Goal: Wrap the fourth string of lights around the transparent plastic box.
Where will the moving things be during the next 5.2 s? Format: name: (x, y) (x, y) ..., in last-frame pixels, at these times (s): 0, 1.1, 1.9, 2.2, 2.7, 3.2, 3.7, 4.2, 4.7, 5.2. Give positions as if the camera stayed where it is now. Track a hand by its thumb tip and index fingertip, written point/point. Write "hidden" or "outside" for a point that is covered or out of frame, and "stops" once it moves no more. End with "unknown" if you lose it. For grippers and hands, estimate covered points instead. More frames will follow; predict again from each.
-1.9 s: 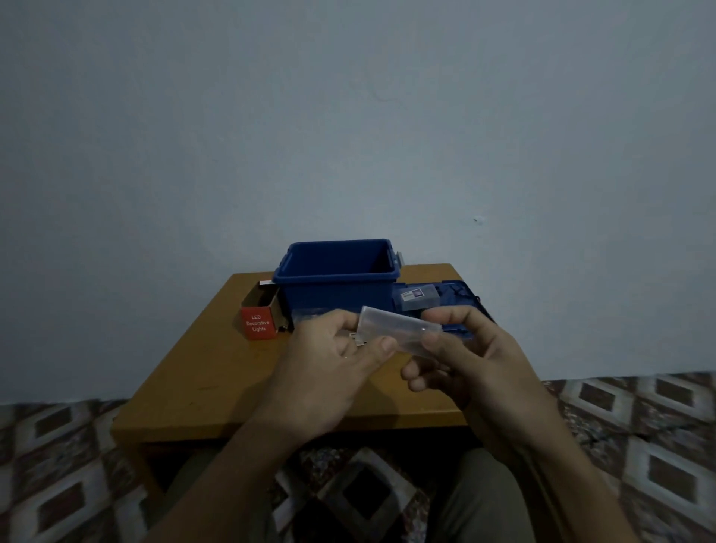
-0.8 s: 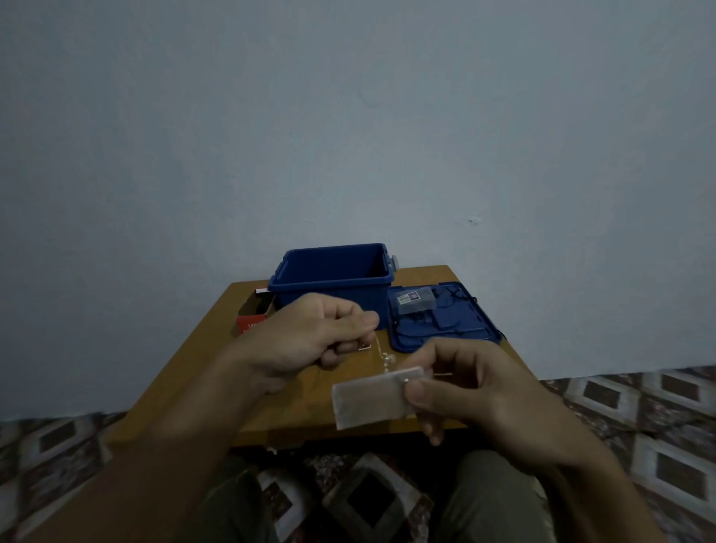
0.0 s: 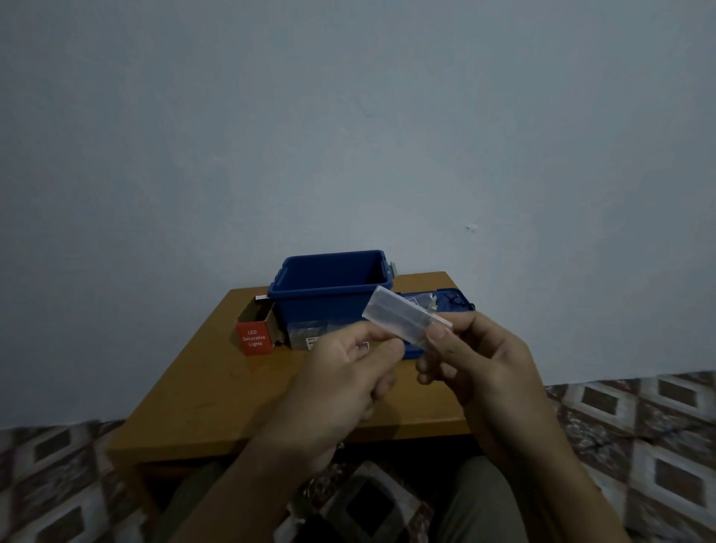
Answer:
translucent battery box with wire string lights: (406, 318) (415, 321) (384, 386) (406, 342) (416, 315) (410, 326) (406, 331) (406, 329) (418, 321) (395, 391)
left hand: (399, 339)/(411, 337) (398, 353)/(400, 369) (394, 334)/(378, 358) (401, 308)/(406, 333) (400, 330)/(412, 327) (394, 341)/(411, 325) (397, 353)/(420, 332) (391, 347)/(418, 336) (382, 350)/(380, 383) (404, 325)/(390, 361)
right hand: (432, 334)/(421, 327) (438, 331)/(429, 308) (413, 385)/(398, 371) (417, 342)/(413, 327) (439, 324)/(438, 303) (425, 348)/(414, 313) (422, 353)/(421, 329) (422, 349)/(413, 325) (430, 342)/(420, 323) (416, 391)/(416, 384)

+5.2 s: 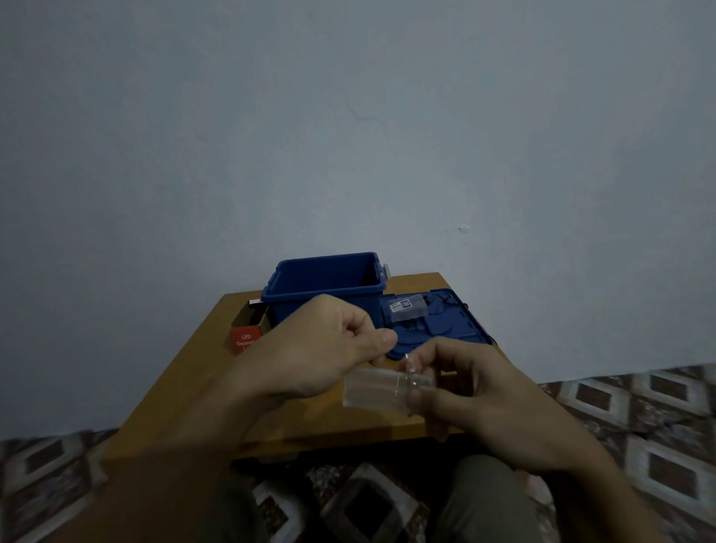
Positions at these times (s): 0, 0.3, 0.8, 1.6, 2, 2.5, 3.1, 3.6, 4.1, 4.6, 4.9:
translucent battery box with wire string lights: (387, 392) (411, 341) (402, 321) (398, 337) (398, 331) (398, 347) (408, 344) (399, 324) (396, 330) (398, 334) (401, 326)
left hand: (395, 326)/(381, 362) (402, 335)/(411, 356) (388, 336)/(407, 329) (389, 357)/(410, 343) (385, 348)/(407, 337) (375, 348)/(381, 368) (393, 328)/(395, 351) (385, 317)/(378, 338) (384, 331)/(399, 336) (384, 338)/(400, 340) (381, 336)/(395, 334)
right hand: (407, 391)/(408, 384) (414, 346)/(416, 337) (417, 336)/(414, 312) (413, 355)/(409, 333) (417, 347)/(409, 323) (428, 370)/(405, 344) (414, 350)/(417, 339) (411, 338)/(414, 323) (409, 356)/(399, 314) (411, 356)/(404, 325) (415, 347)/(409, 316)

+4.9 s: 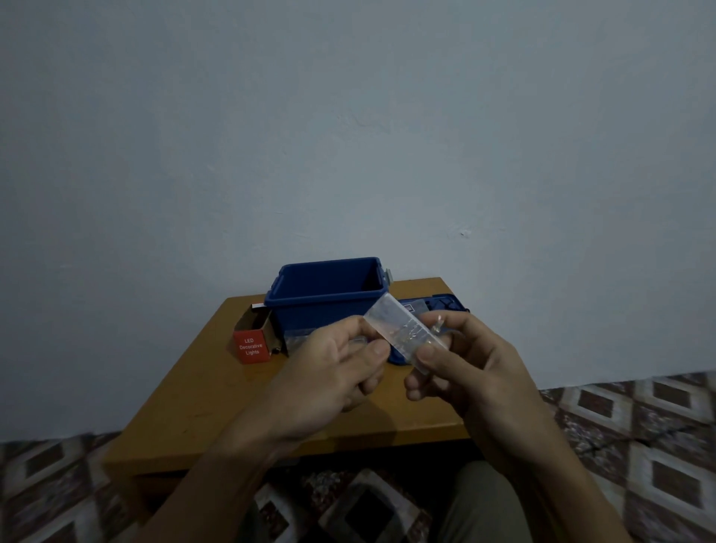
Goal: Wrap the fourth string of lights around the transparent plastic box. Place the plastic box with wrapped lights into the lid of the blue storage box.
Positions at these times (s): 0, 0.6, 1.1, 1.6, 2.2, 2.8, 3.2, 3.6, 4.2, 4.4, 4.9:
translucent battery box with wire string lights: (405, 331) (393, 368) (387, 391) (401, 345) (405, 341) (394, 350) (383, 359) (363, 383) (355, 389) (362, 392) (422, 344)
left hand: (386, 342)/(399, 339) (379, 384)/(380, 394) (388, 353)/(361, 376) (383, 344)/(366, 306) (391, 353)/(387, 339) (377, 351)/(377, 347) (372, 355)/(372, 321) (350, 362)/(356, 353) (358, 371)/(360, 381) (367, 374)/(372, 389) (400, 318)/(406, 321)
right hand: (420, 352)/(413, 321) (424, 386)/(404, 360) (402, 391)/(402, 383) (414, 356)/(416, 342) (421, 352)/(422, 337) (410, 370)/(397, 355) (403, 371)/(375, 374) (384, 377)/(376, 389) (359, 384)/(355, 382) (362, 389)/(371, 400) (425, 336)/(431, 347)

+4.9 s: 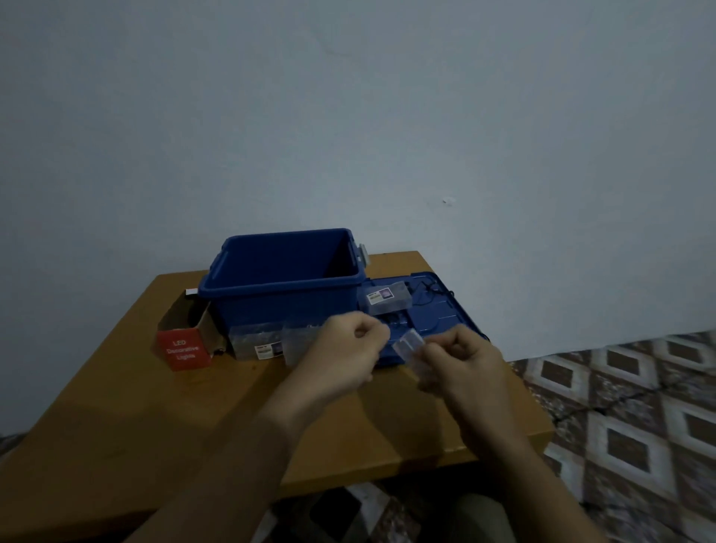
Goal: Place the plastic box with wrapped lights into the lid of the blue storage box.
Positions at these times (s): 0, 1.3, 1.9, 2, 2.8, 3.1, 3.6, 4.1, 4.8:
translucent battery box with wire string lights: (414, 354) (428, 332) (324, 402) (330, 400) (291, 361) (279, 371) (273, 382) (283, 386) (290, 395)
clear plastic case with purple label: (387, 298) (378, 307) (290, 390) (292, 388) (293, 392) (289, 392) (283, 399) (284, 399) (287, 393)
left hand: (386, 321)/(394, 325) (360, 309)/(353, 288) (265, 393)/(270, 353) (265, 392)/(272, 352) (271, 395)/(274, 360) (268, 396)/(269, 358) (268, 395)/(272, 359) (273, 401)/(279, 365) (268, 390)/(263, 361)
right hand: (419, 344)/(426, 358) (427, 323)/(420, 319) (325, 387)/(328, 395) (332, 385)/(335, 394) (300, 359)/(298, 354) (293, 370)/(289, 367) (280, 383)/(282, 381) (294, 399)/(299, 397) (316, 373)/(303, 373)

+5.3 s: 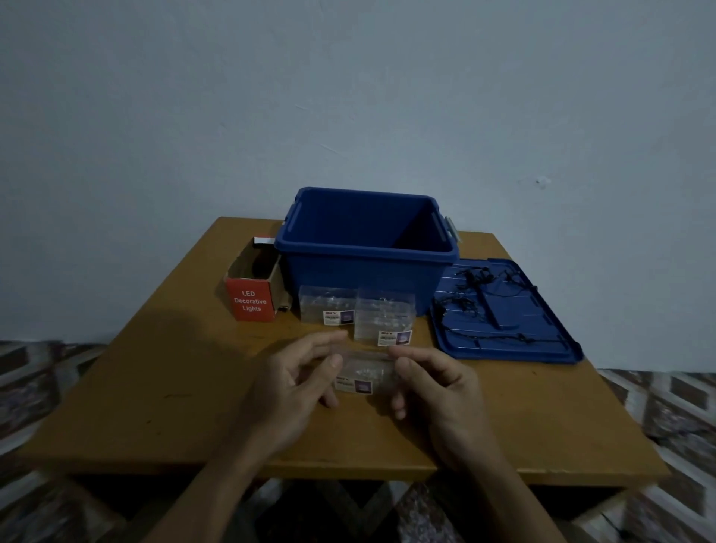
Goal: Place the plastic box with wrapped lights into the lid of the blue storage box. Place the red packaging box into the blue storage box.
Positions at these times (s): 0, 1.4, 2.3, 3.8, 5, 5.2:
translucent battery box with wire string lights: (368, 375) (361, 376) (336, 366) hidden hidden hidden
clear plastic case with purple label: (365, 373) (360, 374) (333, 364) (329, 313) stops
red LED lights cardboard box: (255, 282) (255, 282) (255, 282) (255, 282) (322, 376) (349, 367)
left hand: (337, 357)/(348, 335) (344, 350)/(358, 351) (303, 341)/(307, 331) (232, 254)/(243, 266) (267, 337)/(278, 378) (301, 336)/(303, 365)
right hand: (401, 362)/(388, 354) (387, 359)/(382, 360) (365, 347)/(368, 354) (247, 297)/(258, 275) (373, 336)/(368, 342) (401, 326)/(400, 345)

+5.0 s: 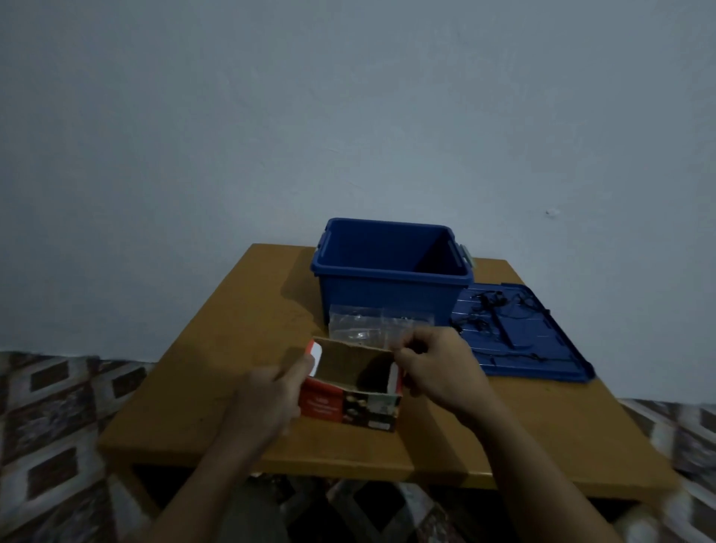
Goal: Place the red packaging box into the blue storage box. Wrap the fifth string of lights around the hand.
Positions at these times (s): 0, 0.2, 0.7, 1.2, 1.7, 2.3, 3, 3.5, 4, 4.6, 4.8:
red LED lights cardboard box: (351, 385) (375, 378) (383, 364) (385, 384) (400, 395) stops
black string of lights: (496, 345) (496, 345) (496, 345) (496, 345) (496, 345) (521, 348) (550, 317) (576, 415) (622, 455) (688, 475) (686, 449)
left hand: (308, 345)/(316, 383) (335, 347)/(336, 373) (344, 333)/(345, 360) (340, 341)/(343, 368) (348, 329)/(348, 331) (472, 343)/(480, 343) (525, 322)/(517, 317) (614, 348)/(627, 346) (695, 393)/(668, 421) (697, 421)/(672, 507) (699, 397)/(664, 477)
right hand: (399, 348)/(394, 354) (423, 340)/(423, 357) (434, 324)/(425, 346) (439, 338)/(434, 366) (456, 339)/(449, 361) (547, 354)/(540, 356) (605, 323)/(595, 331) outside/(703, 420) outside outside outside

